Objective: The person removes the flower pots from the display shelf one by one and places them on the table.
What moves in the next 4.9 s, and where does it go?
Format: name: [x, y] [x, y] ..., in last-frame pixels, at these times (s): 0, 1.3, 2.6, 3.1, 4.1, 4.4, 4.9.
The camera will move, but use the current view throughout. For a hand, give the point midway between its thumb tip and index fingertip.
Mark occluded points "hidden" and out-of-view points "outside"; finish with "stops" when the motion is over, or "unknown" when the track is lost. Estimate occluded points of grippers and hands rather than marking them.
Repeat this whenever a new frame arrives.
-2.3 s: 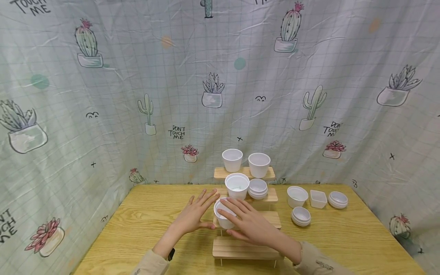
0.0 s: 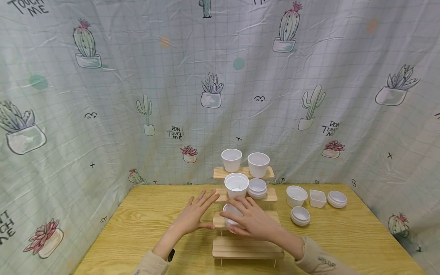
white tapered flower pot: [233, 216] [249, 218] [275, 215] [287, 215] [308, 213] [314, 210] [321, 207]
right hand: [223, 222] [237, 223] [263, 218] [273, 218] [294, 213] [301, 209] [309, 204]

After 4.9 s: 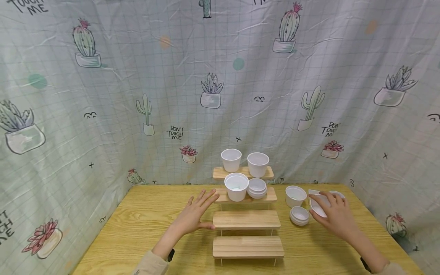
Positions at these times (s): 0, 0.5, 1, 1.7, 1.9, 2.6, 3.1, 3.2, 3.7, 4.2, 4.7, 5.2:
right hand: [308, 205] [314, 205] [316, 208] [312, 208] [311, 208] [311, 209] [313, 208] [313, 207] [312, 207] [304, 206] [294, 204] [285, 202]

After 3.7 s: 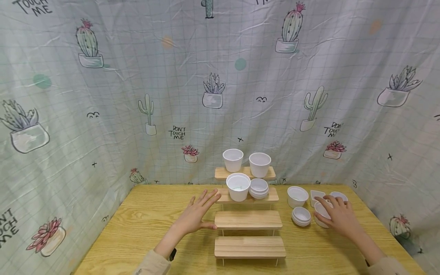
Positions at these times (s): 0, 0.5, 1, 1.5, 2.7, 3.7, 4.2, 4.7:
right hand: [314, 207] [306, 207] [296, 205] [287, 203] [265, 198] [252, 193] stops

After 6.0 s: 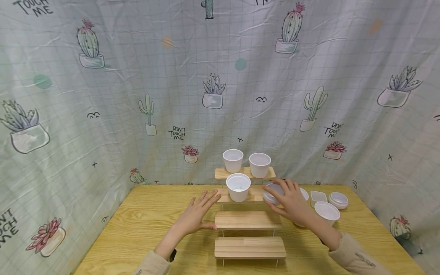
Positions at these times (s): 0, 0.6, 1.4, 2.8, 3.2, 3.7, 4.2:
small round ridged white pot: [274, 194] [282, 197] [293, 204] [326, 213] [333, 214] [340, 213] [349, 213]
right hand: [263, 196] [272, 199] [283, 204] [317, 214] [324, 212] [332, 209] [340, 211]

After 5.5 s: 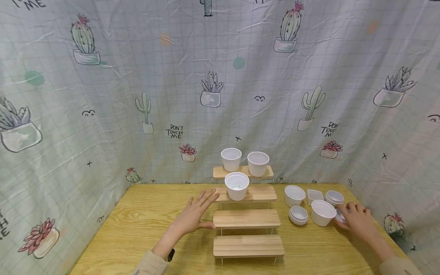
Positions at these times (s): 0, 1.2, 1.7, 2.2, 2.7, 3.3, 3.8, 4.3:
right hand: [336, 215] [336, 216] [338, 218] [321, 210] [306, 206] [288, 205] [271, 205] [257, 203]

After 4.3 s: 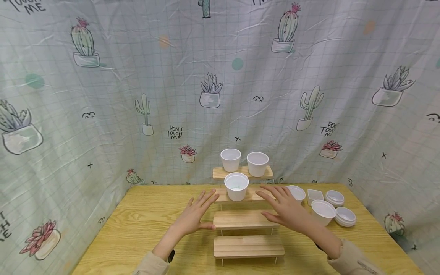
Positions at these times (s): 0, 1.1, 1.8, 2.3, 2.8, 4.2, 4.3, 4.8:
white wide-rimmed flower pot: [236, 186] [236, 186] [236, 186] [236, 186] [236, 187] [242, 191] [243, 192] [249, 194]
right hand: [257, 203] [235, 193] [227, 187] [225, 187] [225, 186] [231, 195] [232, 196] [236, 199]

